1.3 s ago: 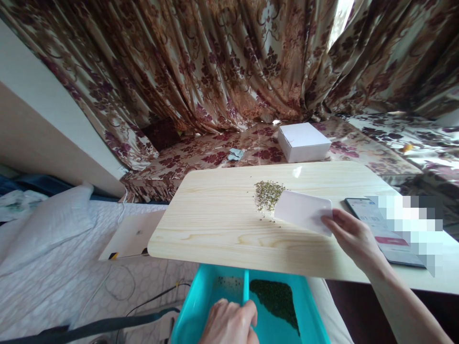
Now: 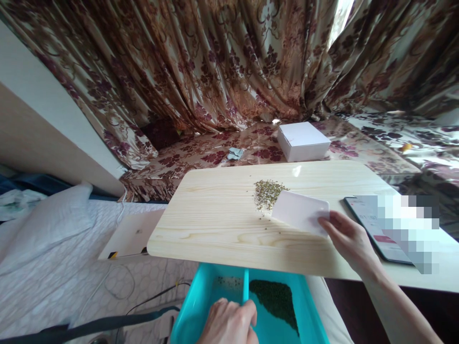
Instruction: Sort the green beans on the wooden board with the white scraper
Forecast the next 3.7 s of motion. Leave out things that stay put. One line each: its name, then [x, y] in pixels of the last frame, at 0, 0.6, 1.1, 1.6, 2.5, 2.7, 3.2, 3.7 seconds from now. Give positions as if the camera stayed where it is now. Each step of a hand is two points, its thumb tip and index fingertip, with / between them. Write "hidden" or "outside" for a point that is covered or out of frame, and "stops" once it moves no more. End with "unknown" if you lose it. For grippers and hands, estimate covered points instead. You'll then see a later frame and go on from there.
white plastic scraper: [301, 213] [290, 222] [290, 237] [291, 212] [284, 239] [309, 214] [316, 205] [293, 218]
teal two-compartment bin: [247, 312] [245, 314] [245, 314] [243, 313] [237, 311] [244, 312] [277, 323] [283, 326]
left hand: [242, 331]/[252, 326] [240, 327]/[251, 324] [240, 326]/[252, 325] [237, 327]/[248, 323] [233, 323]/[243, 321] [239, 330]/[250, 325] [273, 343]/[281, 339] outside
right hand: [318, 219]/[317, 217] [305, 224]/[308, 226] [310, 240]/[307, 238] [305, 218]/[307, 218] [302, 237]/[301, 236] [322, 221]/[325, 218] [330, 214]/[330, 214] [308, 226]/[309, 223]

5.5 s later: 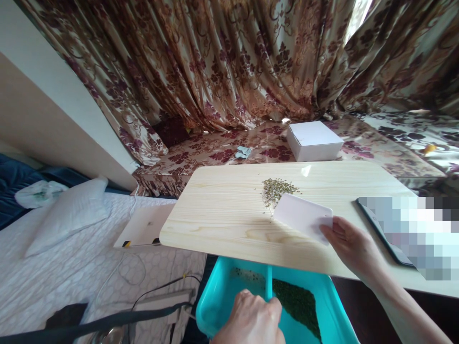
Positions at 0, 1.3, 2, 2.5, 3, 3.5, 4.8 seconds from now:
teal two-compartment bin: [271, 310] [246, 302] stops
left hand: [266, 324]/[275, 323] [240, 312]/[251, 313] stops

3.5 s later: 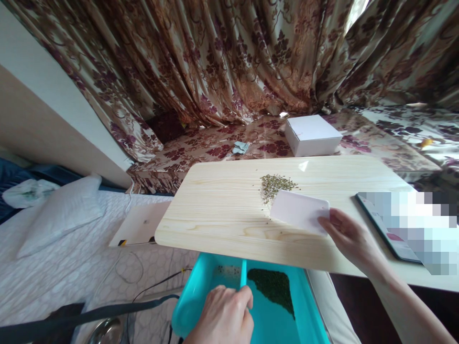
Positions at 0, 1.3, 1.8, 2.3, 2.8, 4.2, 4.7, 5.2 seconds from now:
white plastic scraper: [300, 212] [300, 221] [301, 224] [290, 252] [305, 215] [306, 193] [302, 193] [307, 196]
teal two-compartment bin: [245, 300] [245, 301] [244, 301] [240, 302] [288, 311] [264, 296] [271, 298] [277, 298]
left hand: [239, 309]/[250, 310] [239, 309]/[250, 311] [238, 309]/[249, 311] [235, 310]/[245, 312] [287, 328]/[289, 325] [263, 306]/[268, 296] [274, 314]/[280, 309] [284, 320]/[279, 284]
right hand: [316, 217]/[317, 219] [320, 227]/[323, 229] [320, 232]/[322, 231] [311, 248]/[309, 247] [322, 224]/[322, 221] [325, 203]/[322, 199] [320, 202]/[314, 197] [326, 206]/[320, 202]

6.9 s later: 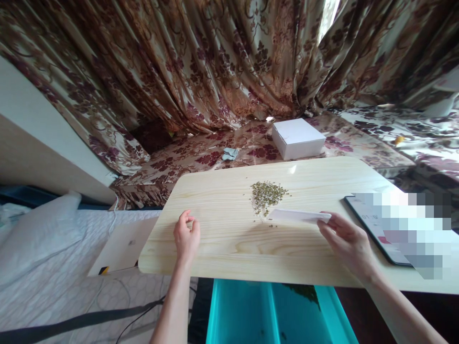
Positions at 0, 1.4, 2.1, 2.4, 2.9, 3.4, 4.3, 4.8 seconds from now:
white plastic scraper: [298, 218] [285, 224] [312, 270] [336, 249] [299, 213] [288, 216] [288, 220] [293, 226]
right hand: [317, 222]/[315, 217] [302, 217]/[303, 222] [332, 256]/[324, 257] [367, 260]/[364, 253] [315, 223]/[313, 216] [308, 227]/[302, 221] [308, 233]/[303, 226] [313, 239]/[307, 231]

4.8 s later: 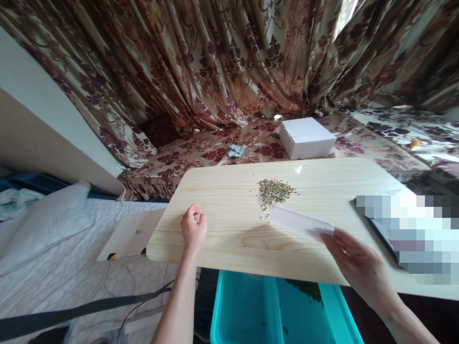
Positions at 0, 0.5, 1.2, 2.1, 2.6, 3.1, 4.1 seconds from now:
white plastic scraper: [301, 224] [305, 224] [290, 228] [289, 242] [278, 236] [261, 282] [306, 206]
right hand: [322, 237]/[315, 229] [325, 239]/[320, 234] [311, 239]/[304, 237] [308, 259]/[304, 258] [299, 250]/[289, 244] [288, 289]/[275, 281] [330, 214]/[322, 212]

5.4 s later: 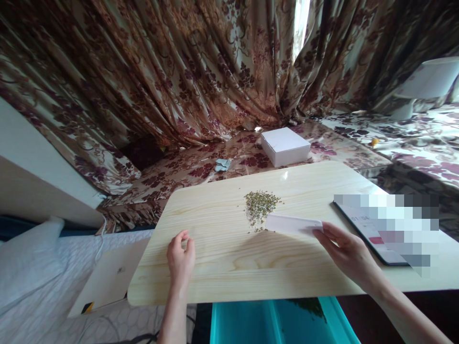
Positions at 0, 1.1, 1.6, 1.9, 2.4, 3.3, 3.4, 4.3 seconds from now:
white plastic scraper: [293, 226] [298, 228] [294, 227] [292, 224] [287, 222] [280, 228] [281, 233] [309, 286]
right hand: [314, 232]/[311, 231] [319, 238]/[317, 230] [313, 233]/[310, 227] [310, 230]/[309, 228] [303, 221]/[302, 223] [294, 222]/[296, 224] [296, 224]/[298, 228] [329, 275]/[328, 273]

